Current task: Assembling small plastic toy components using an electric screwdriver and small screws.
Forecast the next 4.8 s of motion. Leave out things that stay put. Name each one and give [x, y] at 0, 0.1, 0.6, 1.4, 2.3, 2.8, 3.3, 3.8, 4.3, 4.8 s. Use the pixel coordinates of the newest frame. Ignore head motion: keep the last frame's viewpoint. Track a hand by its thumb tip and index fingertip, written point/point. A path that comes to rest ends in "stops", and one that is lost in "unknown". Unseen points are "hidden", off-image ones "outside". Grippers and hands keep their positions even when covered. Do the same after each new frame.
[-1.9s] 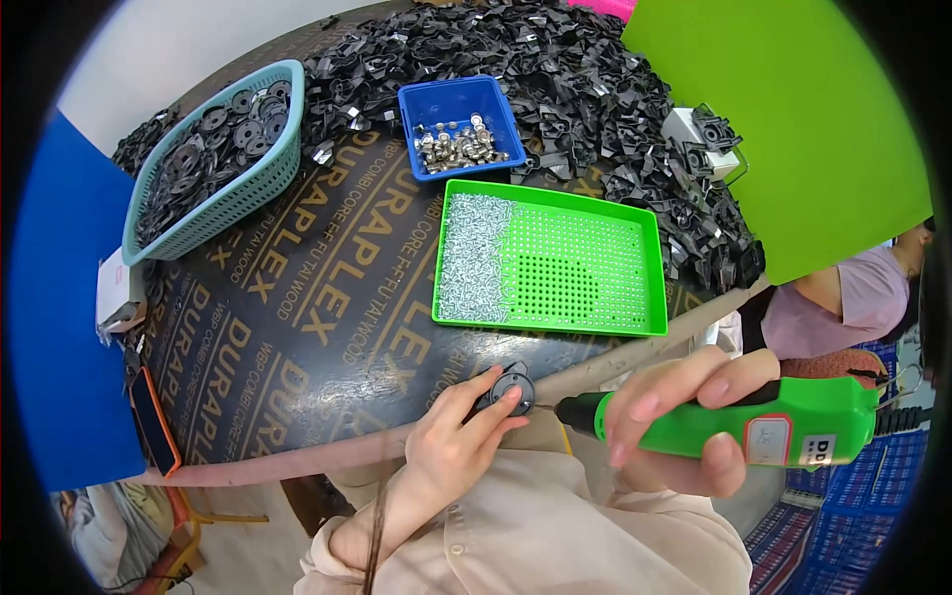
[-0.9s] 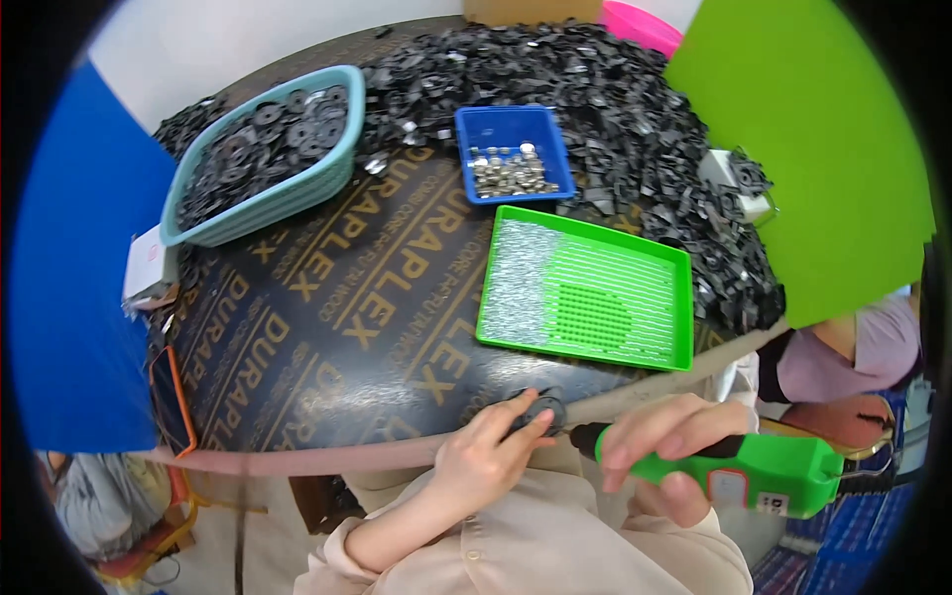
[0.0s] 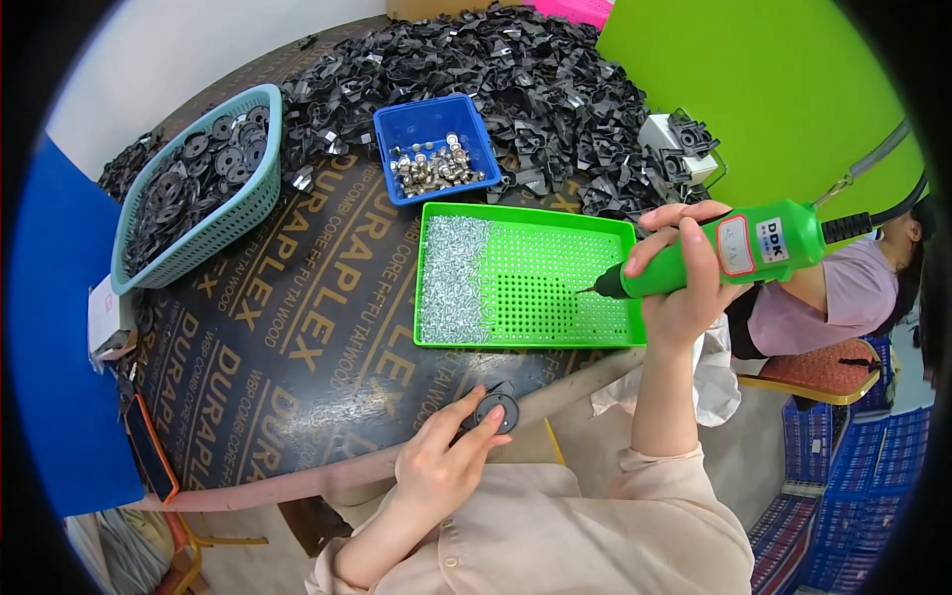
green electric screwdriver: [711, 251] [700, 251] [572, 431] [485, 397] [678, 206] [694, 228] [608, 463] [622, 450] [664, 501] [734, 328]
right hand: [685, 223]/[686, 206] [680, 224]/[682, 205] [666, 441]/[668, 368] [613, 476]/[619, 418] [653, 182]/[647, 170] [694, 197]/[678, 174] [671, 456]/[674, 403] [644, 408]/[647, 358] [628, 411]/[632, 339] [707, 316]/[759, 249]

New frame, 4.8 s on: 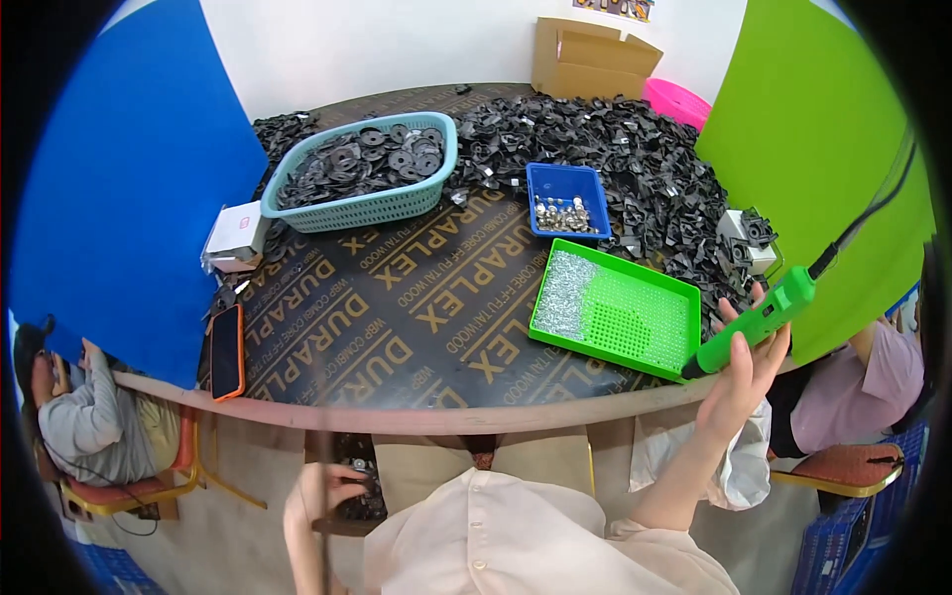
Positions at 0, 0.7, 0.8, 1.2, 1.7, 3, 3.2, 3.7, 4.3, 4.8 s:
green electric screwdriver: [751, 324] [762, 234] stops
bunch of black plastic discs: hidden hidden hidden hidden hidden hidden hidden [356, 171] [367, 147] [368, 159]
left hand: [369, 496]/[364, 479] [468, 487]/[438, 484] [507, 486]/[493, 502] [480, 420]/[507, 463] [443, 399]/[474, 415] [374, 210]/[373, 169] [372, 209]/[371, 169] [362, 182]/[360, 157] [379, 171]/[377, 145] [373, 174]/[367, 150]
right hand: [739, 335]/[783, 298] [723, 352]/[778, 340] [721, 356]/[777, 342] [711, 359]/[767, 342] [691, 330]/[747, 305] [687, 325]/[734, 297] [687, 331]/[729, 305] [677, 343]/[705, 324] [314, 342]/[322, 308] [254, 466]/[249, 447]

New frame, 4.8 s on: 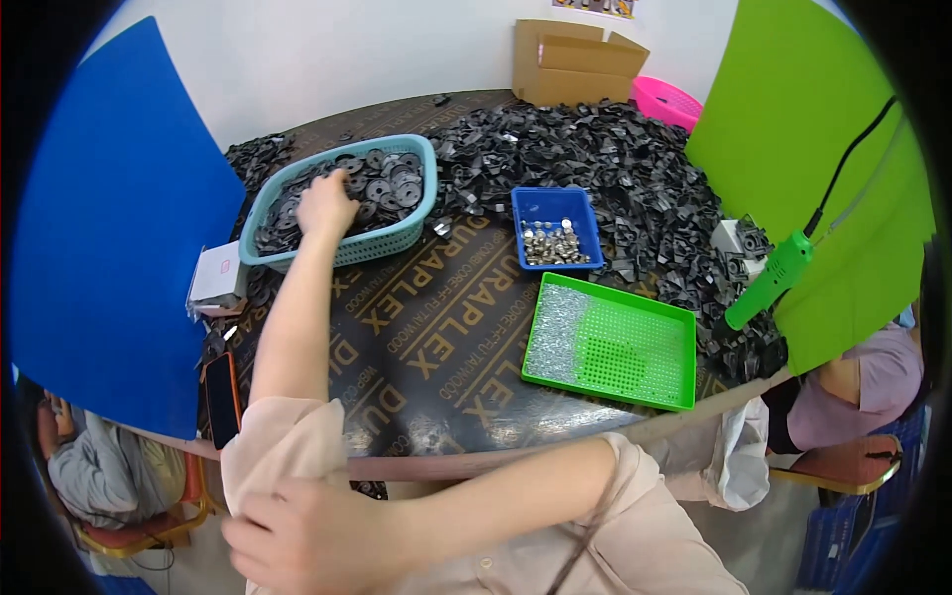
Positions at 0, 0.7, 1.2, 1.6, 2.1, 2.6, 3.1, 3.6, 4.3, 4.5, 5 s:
bunch of black plastic discs: [345, 187] [328, 207] [521, 416] [511, 405] stops
black plastic disc: hidden hidden hidden hidden [434, 386] [437, 389] [461, 321] [482, 332] stops
left hand: [351, 204]/[344, 178] [343, 207]/[328, 180] [522, 457]/[546, 424] [523, 475]/[543, 404] [449, 415]/[458, 398] [438, 403]/[442, 371] [465, 323]/[466, 311] [462, 316]/[484, 320] [468, 319]/[481, 325] [467, 317]/[480, 323] [484, 336]/[488, 332]
right hand: [270, 541]/[263, 525] [463, 505]/[452, 499] [616, 395]/[633, 369] [619, 402]/[633, 380] [546, 447]/[549, 428] [579, 253]/[573, 232] [546, 252]/[535, 243] [546, 250]/[534, 230] [558, 253]/[552, 238] [560, 254]/[551, 245] [562, 239]/[555, 230]

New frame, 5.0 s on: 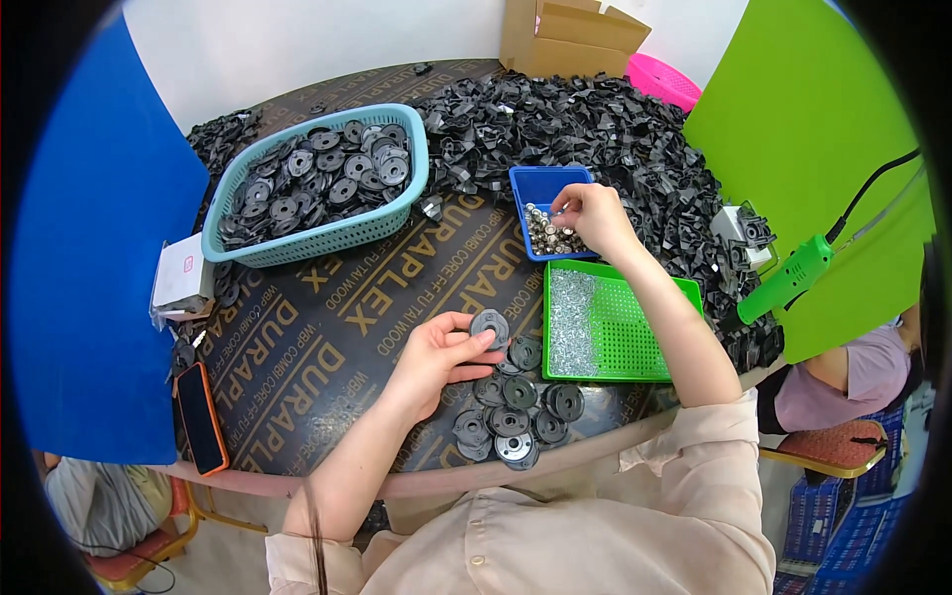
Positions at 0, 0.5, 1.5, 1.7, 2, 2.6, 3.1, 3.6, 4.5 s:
small silver metal pin: hidden hidden hidden hidden hidden hidden [552, 216] [488, 327] [493, 325]
left hand: [490, 333]/[491, 326] [485, 334]/[490, 313] [479, 318]/[484, 311] [480, 319]/[485, 312] [480, 322]/[485, 313] [479, 320]/[484, 312] [476, 317]/[484, 310] [473, 315]/[490, 322] [470, 314]/[486, 327]
right hand: [565, 221]/[558, 212] [556, 222]/[558, 215] [567, 226]/[570, 221] [571, 230]/[572, 225] [558, 233]/[555, 229] [560, 213]/[564, 209] [555, 221]/[561, 216] [492, 326]/[498, 317] [634, 215]/[642, 194]

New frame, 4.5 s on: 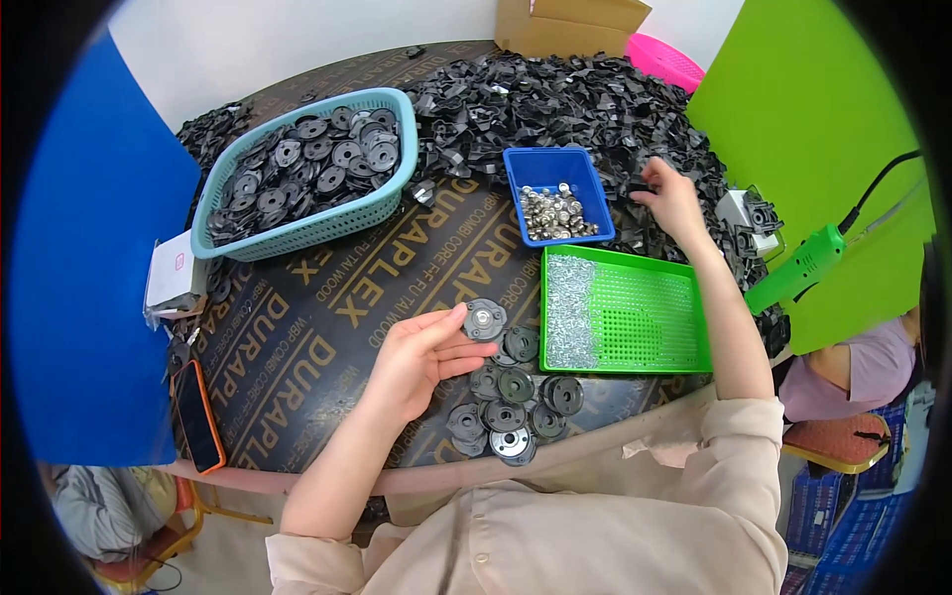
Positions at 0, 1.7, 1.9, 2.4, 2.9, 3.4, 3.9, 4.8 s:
black plastic disc: [483, 320] [474, 334] [474, 335] [479, 334] [343, 305] [265, 333] stops
black plastic disc: hidden hidden hidden hidden hidden [465, 420] [463, 428] [505, 329]
small silver metal pin: [483, 317] hidden hidden hidden hidden hidden hidden [504, 321]
black plastic housing: [640, 190] [483, 330] [483, 332] [488, 331] [346, 308] [269, 340] stops
left hand: [458, 306]/[476, 318] [459, 314]/[486, 325] [458, 312]/[488, 328] [456, 314]/[490, 325] [344, 321]/[338, 293] [259, 357]/[263, 320] [466, 407]/[497, 374] [479, 327]/[489, 294]
right hand: [631, 198]/[640, 177] [506, 345]/[488, 320] [506, 348]/[488, 322] [509, 348]/[491, 320] [562, 302]/[562, 269] [549, 217]/[532, 203] [557, 206]/[552, 190] [518, 327]/[516, 319]

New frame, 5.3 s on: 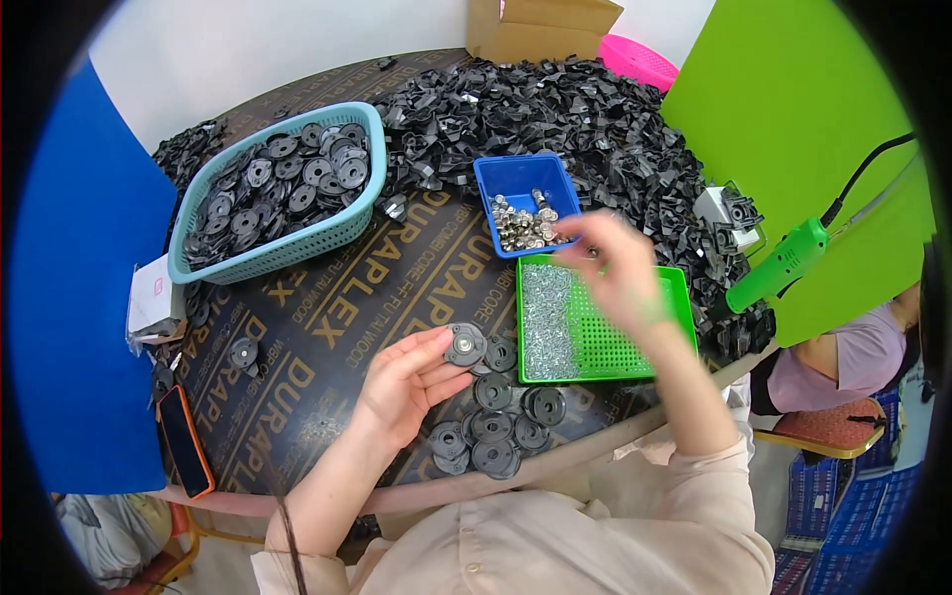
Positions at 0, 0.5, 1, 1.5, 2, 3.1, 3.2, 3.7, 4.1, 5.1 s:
black plastic disc: [464, 345] [481, 338] [482, 349] [484, 351] [487, 358] [444, 344] [399, 330] [291, 319] stops
black plastic housing: hidden [651, 214] [487, 347] [490, 348] [494, 354] [445, 332] [402, 332] [297, 329] stops
left hand: [443, 332]/[459, 330] [447, 325]/[467, 327] [453, 335]/[470, 337] [456, 336]/[475, 339] [461, 339]/[478, 345] [437, 344]/[439, 314] [400, 341]/[395, 313] [294, 348]/[295, 328] [462, 466]/[467, 419] [429, 304]/[439, 302]
right hand: [571, 262]/[567, 236] [643, 226]/[645, 203] [499, 378]/[484, 338] [494, 378]/[495, 326] [496, 386]/[497, 323] [515, 335]/[520, 246] [536, 251]/[540, 205] [525, 229]/[524, 223] [541, 225]/[534, 215] [545, 208]/[546, 207]

